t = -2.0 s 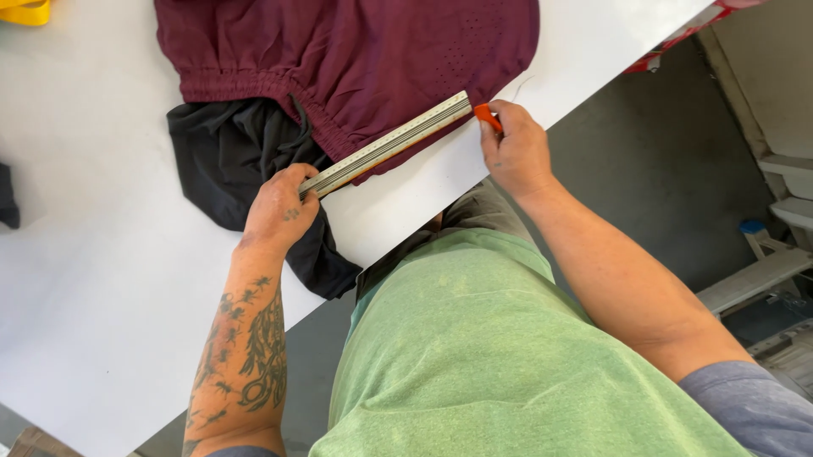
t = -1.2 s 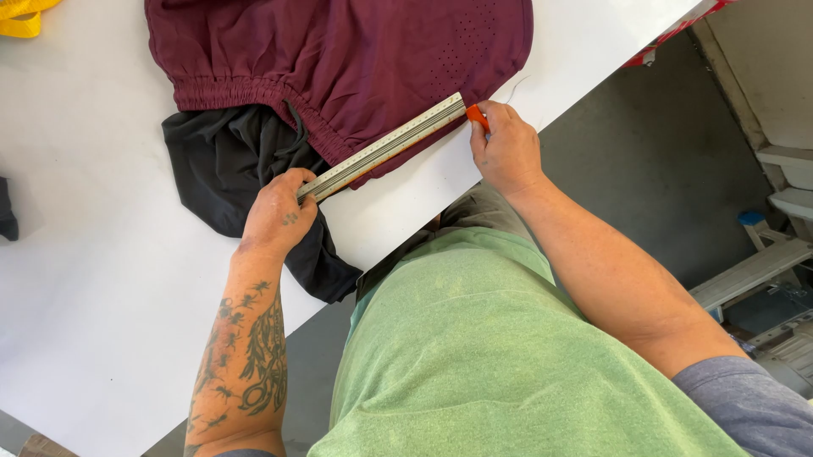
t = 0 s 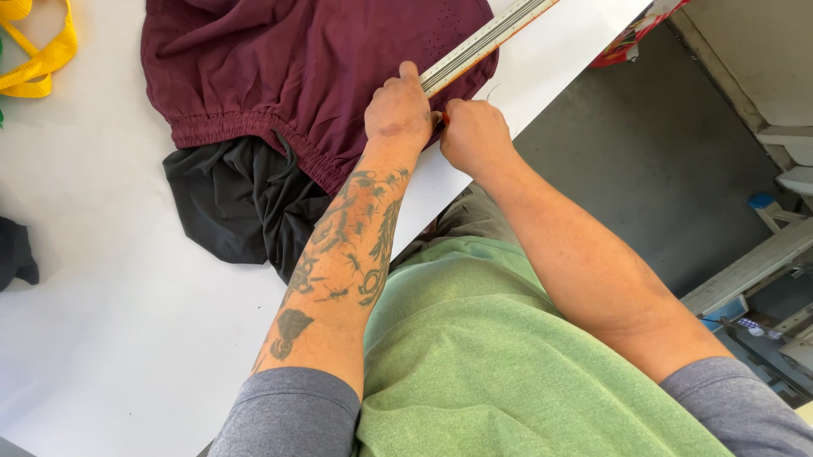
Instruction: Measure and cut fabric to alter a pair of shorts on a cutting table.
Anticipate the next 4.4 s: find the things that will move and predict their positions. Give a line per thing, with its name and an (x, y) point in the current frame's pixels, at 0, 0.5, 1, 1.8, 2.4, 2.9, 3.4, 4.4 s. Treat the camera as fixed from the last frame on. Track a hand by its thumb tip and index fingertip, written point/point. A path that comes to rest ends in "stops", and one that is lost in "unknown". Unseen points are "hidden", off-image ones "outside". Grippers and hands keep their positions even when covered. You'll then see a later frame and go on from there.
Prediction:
metal ruler: (489, 37) (472, 42) (375, 148) (392, 147) (393, 149) (390, 149) (379, 112) (501, 37)
orange tailor's chalk: (445, 117) (548, 152) (535, 172) (532, 181) (527, 176) (511, 128) (475, 98) (468, 92)
left hand: (440, 115)/(411, 87) (412, 105)/(390, 98) (305, 198)/(308, 186) (323, 198)/(327, 188) (326, 198)/(329, 188) (322, 197)/(326, 185) (339, 177)/(319, 169) (456, 100)/(428, 74)
right hand: (454, 126)/(459, 134) (543, 156)/(538, 154) (535, 175)/(536, 167) (532, 184)/(534, 175) (529, 180)/(531, 171) (506, 132)/(514, 121) (475, 103)/(474, 102) (469, 98)/(480, 105)

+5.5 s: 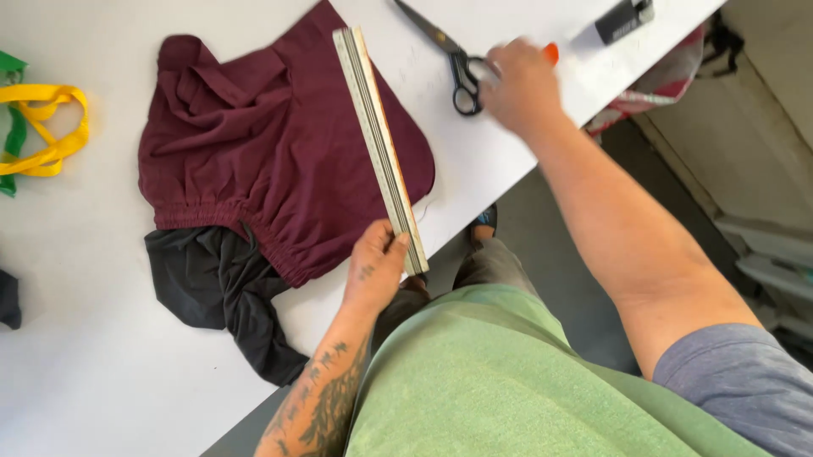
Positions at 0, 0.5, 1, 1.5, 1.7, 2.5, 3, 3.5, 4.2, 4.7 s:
metal ruler: (380, 150) (451, 115) (541, 142) stops
black-handled scissors: (451, 51) (551, 34) (565, 190) (418, 310) (378, 310) (368, 270) (370, 258) (375, 247) (376, 247) (383, 239)
left hand: (403, 236)/(406, 238) (481, 157)/(478, 168) (467, 296)/(489, 285) (282, 383)/(312, 364) (314, 260)/(329, 250) (356, 194)/(384, 202) stops
right hand: (488, 81)/(494, 65) (569, 64)/(554, 34) (571, 247)/(578, 196) (406, 351)/(430, 317) (364, 340)/(388, 314) (342, 292)/(355, 289) (342, 274)/(356, 275) (343, 266)/(358, 268) (343, 264)/(360, 268) (349, 260)/(369, 261)

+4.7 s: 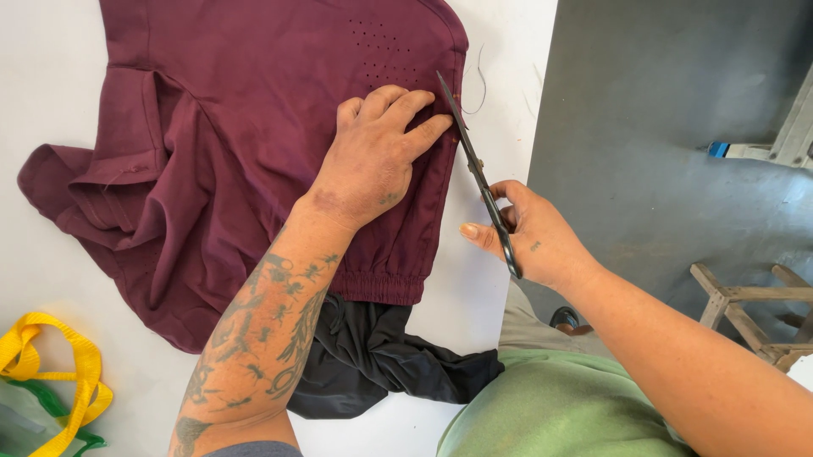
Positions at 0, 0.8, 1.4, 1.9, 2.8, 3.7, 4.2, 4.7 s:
black-handled scissors: (478, 171) (485, 153) (485, 135) (483, 117) (473, 91) (433, 64) (402, 58) (383, 49)
left hand: (396, 144)/(441, 122) (346, 132)/(351, 88) (306, 103)/(276, 79) (302, 101)/(275, 82) (289, 106)/(272, 84) (280, 106)/(268, 83) (266, 105)/(247, 67) (266, 111)/(242, 66)
right hand: (465, 231)/(482, 210) (486, 208)/(500, 197) (497, 195)/(515, 183) (503, 174)/(517, 158) (506, 147)/(517, 124) (470, 115)/(495, 96) (437, 113)/(460, 87) (419, 102)/(440, 72)

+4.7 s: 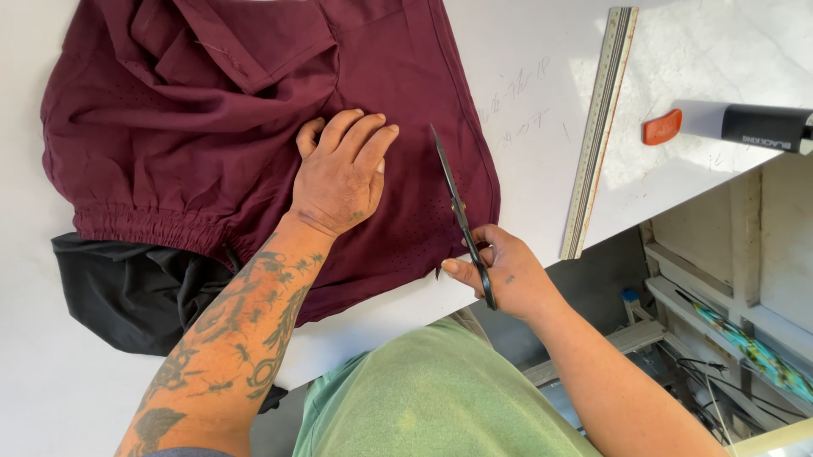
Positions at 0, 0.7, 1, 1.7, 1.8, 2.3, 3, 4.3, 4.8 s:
black-handled scissors: (459, 209) (448, 166) (444, 161) (431, 112) (430, 110) (423, 90) (412, 67) (653, 180) (653, 180)
maroon shorts with black lining: (260, 159) (260, 159) (260, 159) (260, 159) (260, 159) (260, 159) (260, 159) (281, 189) (239, 246)
maroon fabric strip: hidden hidden hidden hidden hidden hidden (427, 68) (514, 51) (502, 30)
left hand: (373, 155)/(397, 128) (371, 156)/(396, 126) (371, 157)/(394, 127) (370, 158)/(393, 128) (370, 158)/(392, 129) (368, 161)/(392, 130) (373, 166)/(390, 132) (305, 273)/(241, 269) (139, 285)/(127, 292)
right hand: (445, 263)/(463, 249) (432, 223)/(454, 207) (432, 215)/(452, 201) (414, 172)/(439, 162) (413, 172)/(438, 162) (403, 150)/(432, 143) (390, 125)/(423, 127) (538, 110)/(525, 77) (372, 171)/(321, 157)

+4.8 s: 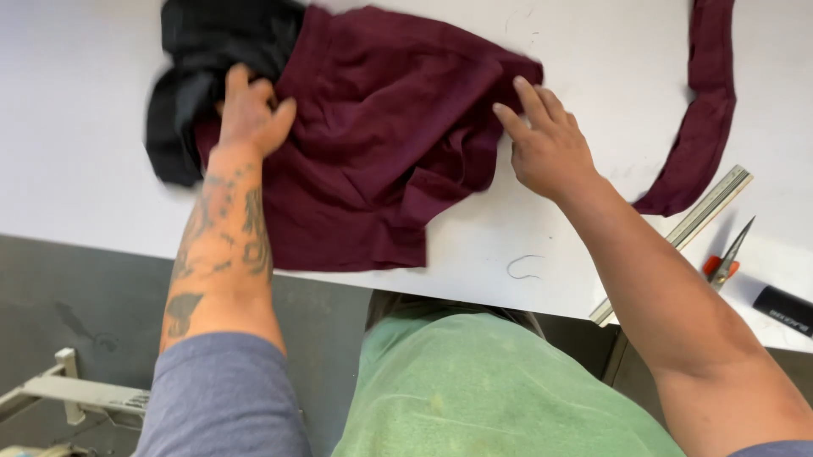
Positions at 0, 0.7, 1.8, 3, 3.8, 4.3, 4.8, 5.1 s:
maroon shorts with black lining: (362, 140) (389, 90) (412, 94) (375, 79) (365, 86) outside outside (397, 35)
left hand: (296, 104)/(277, 104) (349, 223)/(357, 211) (209, 117)/(210, 109) (311, 203)/(312, 193) (188, 183)/(199, 161) unknown
right hand: (525, 144)/(504, 109) (486, 201)/(492, 179) (539, 165)/(552, 165) (495, 171)/(496, 153) (567, 162)/(561, 145) unknown

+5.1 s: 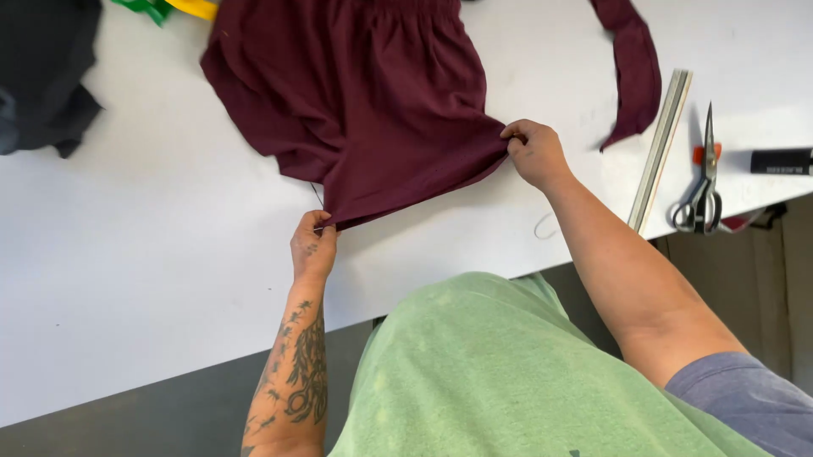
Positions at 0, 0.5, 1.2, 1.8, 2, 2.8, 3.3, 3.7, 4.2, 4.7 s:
maroon shorts with black lining: (362, 102) (379, 137) (379, 153) (382, 159) (381, 161) (388, 167) (397, 170) (396, 170) (383, 136) (400, 118)
left hand: (327, 230)/(327, 220) (360, 270)/(356, 260) (412, 256)/(407, 249) (417, 252)/(406, 248) (406, 247)/(404, 245) (407, 279)/(410, 260) (343, 235)/(342, 224) (372, 271)/(363, 238) (424, 240)/(430, 210) (493, 230)/(507, 201)
right hand: (513, 145)/(503, 136) (534, 178)/(527, 172) (485, 227)/(488, 227) (487, 226)/(492, 227) (489, 222)/(492, 223) (426, 237)/(422, 226) (385, 256)/(363, 242) (387, 259)/(364, 243) (493, 233)/(492, 219) (517, 201)/(518, 206)

